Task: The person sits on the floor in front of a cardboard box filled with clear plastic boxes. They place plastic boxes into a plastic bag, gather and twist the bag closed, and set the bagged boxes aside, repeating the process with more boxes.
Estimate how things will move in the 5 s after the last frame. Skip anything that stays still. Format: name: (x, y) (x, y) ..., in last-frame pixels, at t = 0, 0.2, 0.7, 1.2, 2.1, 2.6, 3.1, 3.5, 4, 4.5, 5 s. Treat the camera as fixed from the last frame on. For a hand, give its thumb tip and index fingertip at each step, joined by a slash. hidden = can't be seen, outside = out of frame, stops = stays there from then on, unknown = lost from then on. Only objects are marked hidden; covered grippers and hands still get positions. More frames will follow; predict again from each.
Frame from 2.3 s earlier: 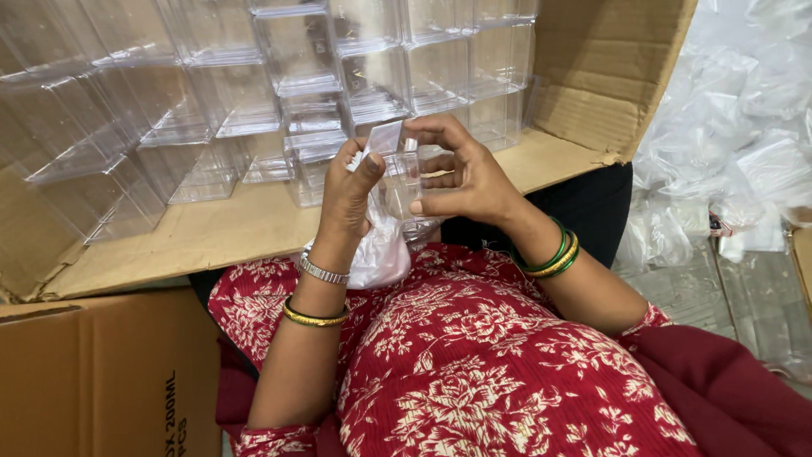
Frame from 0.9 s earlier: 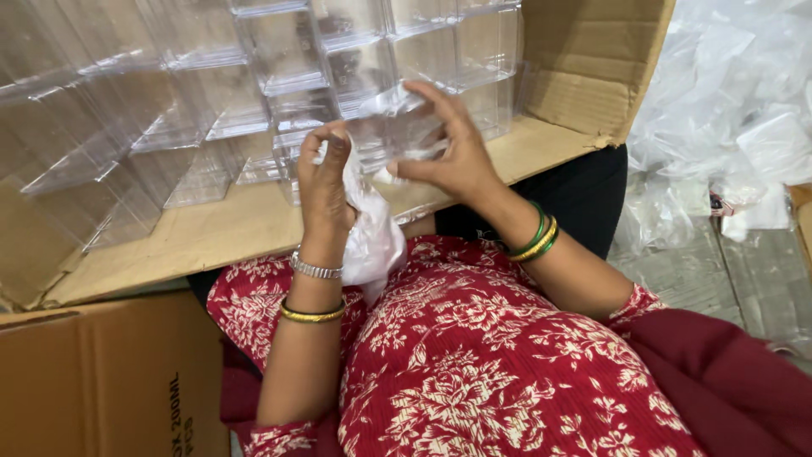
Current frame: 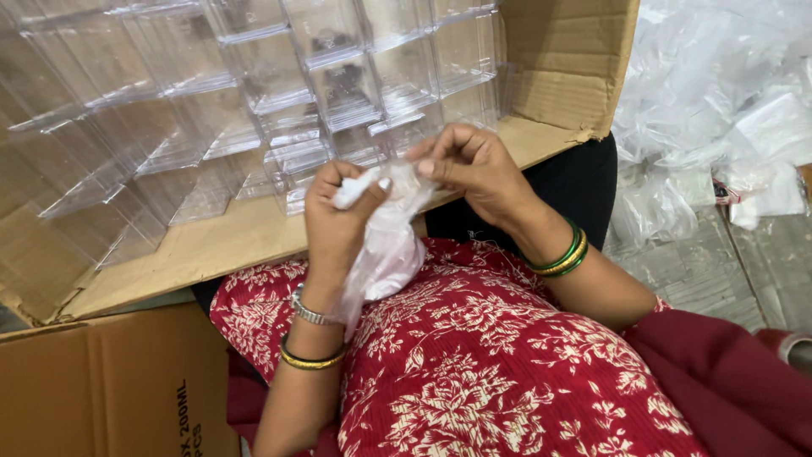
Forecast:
white cloth: (388, 251) (392, 251) (388, 265) (380, 251) (387, 240) (386, 242) (383, 268) (411, 200) (408, 224) (368, 283) (340, 291)
clear plastic bag: (396, 203) (405, 209) (388, 205) (391, 185) (368, 113) (391, 133) (461, 253) (696, 50) hidden hidden hidden
clear plastic bag: hidden hidden hidden hidden hidden hidden hidden hidden hidden (393, 235) (367, 239)
left hand: (387, 183)/(368, 182) (397, 195)/(364, 178) (373, 160)/(386, 178) (394, 140)/(400, 129) (368, 150)/(362, 129) (360, 142)/(371, 149) (423, 169)/(430, 182) (386, 158)/(361, 109) (406, 168)/(378, 121) (346, 215)/(330, 205) (295, 224)/(301, 234)
right hand: (426, 169)/(439, 161) (436, 163)/(445, 152) (479, 133)/(465, 147) (475, 164)/(456, 158) (433, 127)/(420, 112) (438, 117)/(423, 98) (476, 195)/(455, 198) (764, 46)/(751, 37) (559, 88)/(534, 82) (394, 191)/(389, 174) (383, 134)/(384, 148)

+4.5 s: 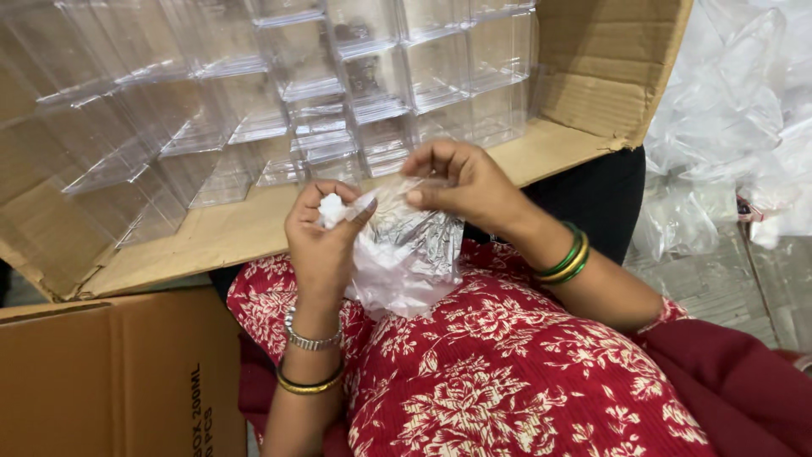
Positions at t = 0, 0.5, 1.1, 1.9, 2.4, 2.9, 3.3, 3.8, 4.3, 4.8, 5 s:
white cloth: (384, 277) (357, 284) (331, 244) (354, 251) (218, 260) (234, 262) (252, 259) (207, 266) (316, 225) (384, 199) (384, 212)
clear plastic bag: (412, 231) (387, 234) (358, 178) (586, 158) hidden hidden hidden hidden hidden hidden hidden
left hand: (366, 208)/(351, 198) (316, 215)/(321, 225) (304, 141)/(297, 138) (343, 162)/(337, 150) (153, 170)/(35, 189) (171, 178)/(63, 181) (192, 177)/(89, 185) (273, 167)/(179, 122) (411, 174)/(397, 104) (303, 133)/(303, 82) (356, 153)/(350, 120)
right hand: (416, 187)/(413, 170) (411, 130)/(411, 144) (378, 133)/(358, 125) (596, 132)/(581, 125) (742, 52)/(738, 50) unknown

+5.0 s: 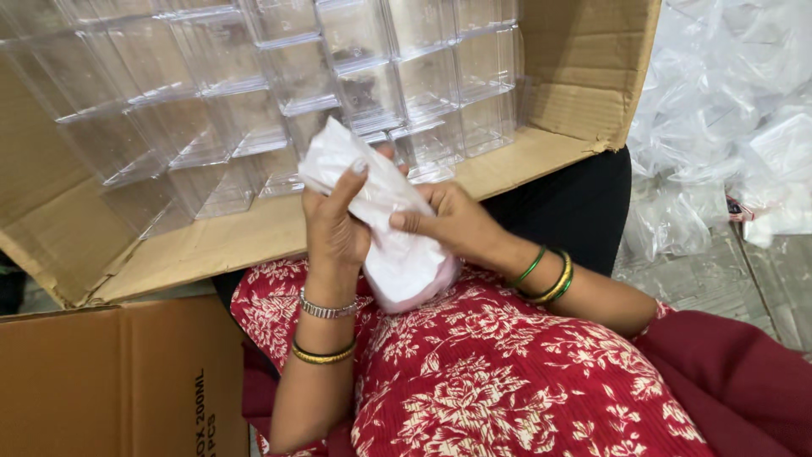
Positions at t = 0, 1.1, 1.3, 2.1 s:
white cloth: (383, 218) (408, 258) (414, 263) (400, 274)
left hand: (355, 161)/(349, 132) (400, 177)/(401, 174) (392, 173)/(402, 174) (423, 191)/(437, 181)
right hand: (394, 224)/(383, 220) (454, 177)/(448, 178) (461, 157)/(454, 170) (502, 119)/(485, 138)

